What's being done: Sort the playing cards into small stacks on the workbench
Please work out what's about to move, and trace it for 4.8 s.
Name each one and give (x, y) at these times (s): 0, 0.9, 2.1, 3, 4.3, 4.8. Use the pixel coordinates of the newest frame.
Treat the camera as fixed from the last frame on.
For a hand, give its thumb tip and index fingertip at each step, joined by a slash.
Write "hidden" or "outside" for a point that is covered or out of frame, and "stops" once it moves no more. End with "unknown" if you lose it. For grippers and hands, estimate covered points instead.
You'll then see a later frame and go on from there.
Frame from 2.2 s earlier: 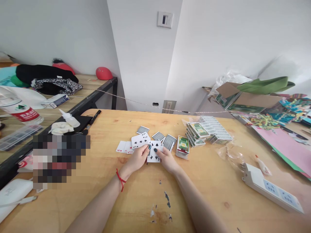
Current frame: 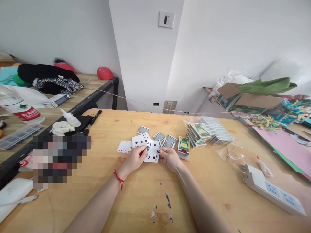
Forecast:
right hand: (159, 151)/(154, 150) (157, 152)/(157, 153) (158, 151)/(158, 151) (160, 147)/(162, 152) (155, 152)/(156, 155) (156, 155)/(153, 155)

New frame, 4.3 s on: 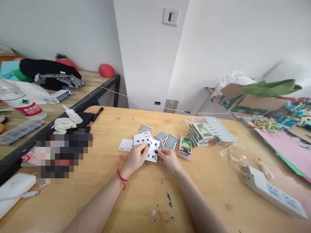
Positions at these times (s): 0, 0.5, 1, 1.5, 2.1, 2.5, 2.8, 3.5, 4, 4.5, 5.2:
left hand: (149, 148)/(145, 155) (149, 147)/(145, 154) (148, 147)/(144, 155) (149, 147)/(146, 155) (151, 149)/(150, 156) (147, 149)/(155, 147) (146, 148)/(154, 147) (151, 150)/(149, 155) (152, 152)/(144, 158) (152, 149)/(148, 156) (148, 146)/(146, 152)
right hand: (156, 151)/(158, 154) (158, 154)/(154, 154) (155, 154)/(156, 155) (158, 152)/(159, 152) (163, 148)/(165, 151) (164, 151)/(161, 150) (162, 151)/(161, 151) (161, 151)/(162, 152) (161, 151)/(161, 152) (161, 147)/(164, 152) (155, 152)/(159, 156)

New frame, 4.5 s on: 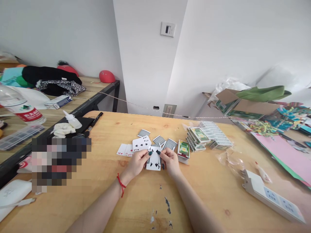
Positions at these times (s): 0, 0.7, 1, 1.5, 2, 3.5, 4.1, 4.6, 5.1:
four of spades playing card: (154, 159) (151, 154) (155, 153) (155, 150) (155, 149) (156, 146) (154, 149) (153, 152) (153, 153)
left hand: (151, 154)/(147, 161) (147, 150)/(145, 157) (149, 152)/(146, 162) (149, 151)/(151, 150) (149, 151)/(150, 148) (153, 154)/(154, 149) (155, 156)/(154, 159) (150, 150)/(150, 144) (149, 150)/(149, 146)
right hand: (159, 151)/(162, 157) (154, 156)/(157, 161) (162, 150)/(159, 150) (162, 149)/(159, 150) (161, 149)/(158, 149) (158, 152)/(159, 152) (161, 151)/(161, 152) (160, 151)/(159, 154) (158, 152)/(157, 153)

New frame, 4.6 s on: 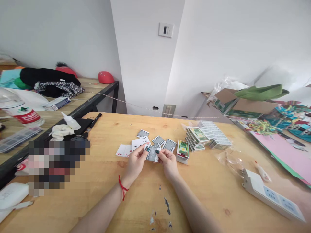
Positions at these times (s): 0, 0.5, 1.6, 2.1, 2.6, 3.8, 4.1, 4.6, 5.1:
left hand: (149, 151)/(150, 144) (148, 151)/(148, 146) (147, 153)/(149, 148) (148, 151)/(151, 146) (151, 153)/(154, 151) (150, 155)/(150, 160) (154, 161)/(155, 145) (158, 163)/(155, 149) (159, 166)/(154, 149)
right hand: (159, 151)/(159, 154) (157, 153)/(156, 154) (154, 156)/(152, 153) (157, 152)/(153, 151) (159, 152)/(156, 150) (160, 150)/(157, 148) (156, 153)/(154, 148) (157, 153)/(154, 150) (159, 155)/(156, 155)

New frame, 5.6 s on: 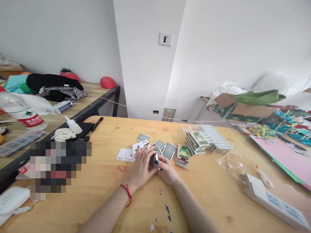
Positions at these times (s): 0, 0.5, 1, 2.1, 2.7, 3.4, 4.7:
left hand: (156, 165)/(157, 152) (154, 166)/(156, 153) (154, 167)/(156, 152) (154, 167)/(158, 154) (154, 164)/(157, 151) (154, 163)/(157, 150) (149, 155)/(153, 149)
right hand: (156, 163)/(151, 157) (158, 161)/(153, 156) (160, 160)/(154, 157) (157, 160)/(155, 151) (157, 159)/(161, 147) (155, 159)/(158, 148) (157, 156)/(157, 149)

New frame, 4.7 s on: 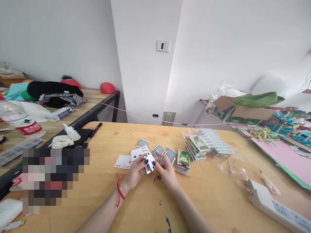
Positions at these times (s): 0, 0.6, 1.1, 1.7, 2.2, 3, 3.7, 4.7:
left hand: (148, 162)/(152, 156) (148, 158)/(151, 160) (147, 156)/(150, 157) (149, 158)/(150, 161) (151, 161)/(153, 165) (151, 161)/(152, 166) (150, 158)/(153, 163) (148, 156)/(152, 160)
right hand: (157, 162)/(156, 155) (155, 168)/(152, 158) (153, 170)/(149, 161) (152, 169)/(153, 166) (150, 175)/(152, 156) (151, 173)/(151, 155) (152, 169)/(147, 160) (153, 166)/(148, 162)

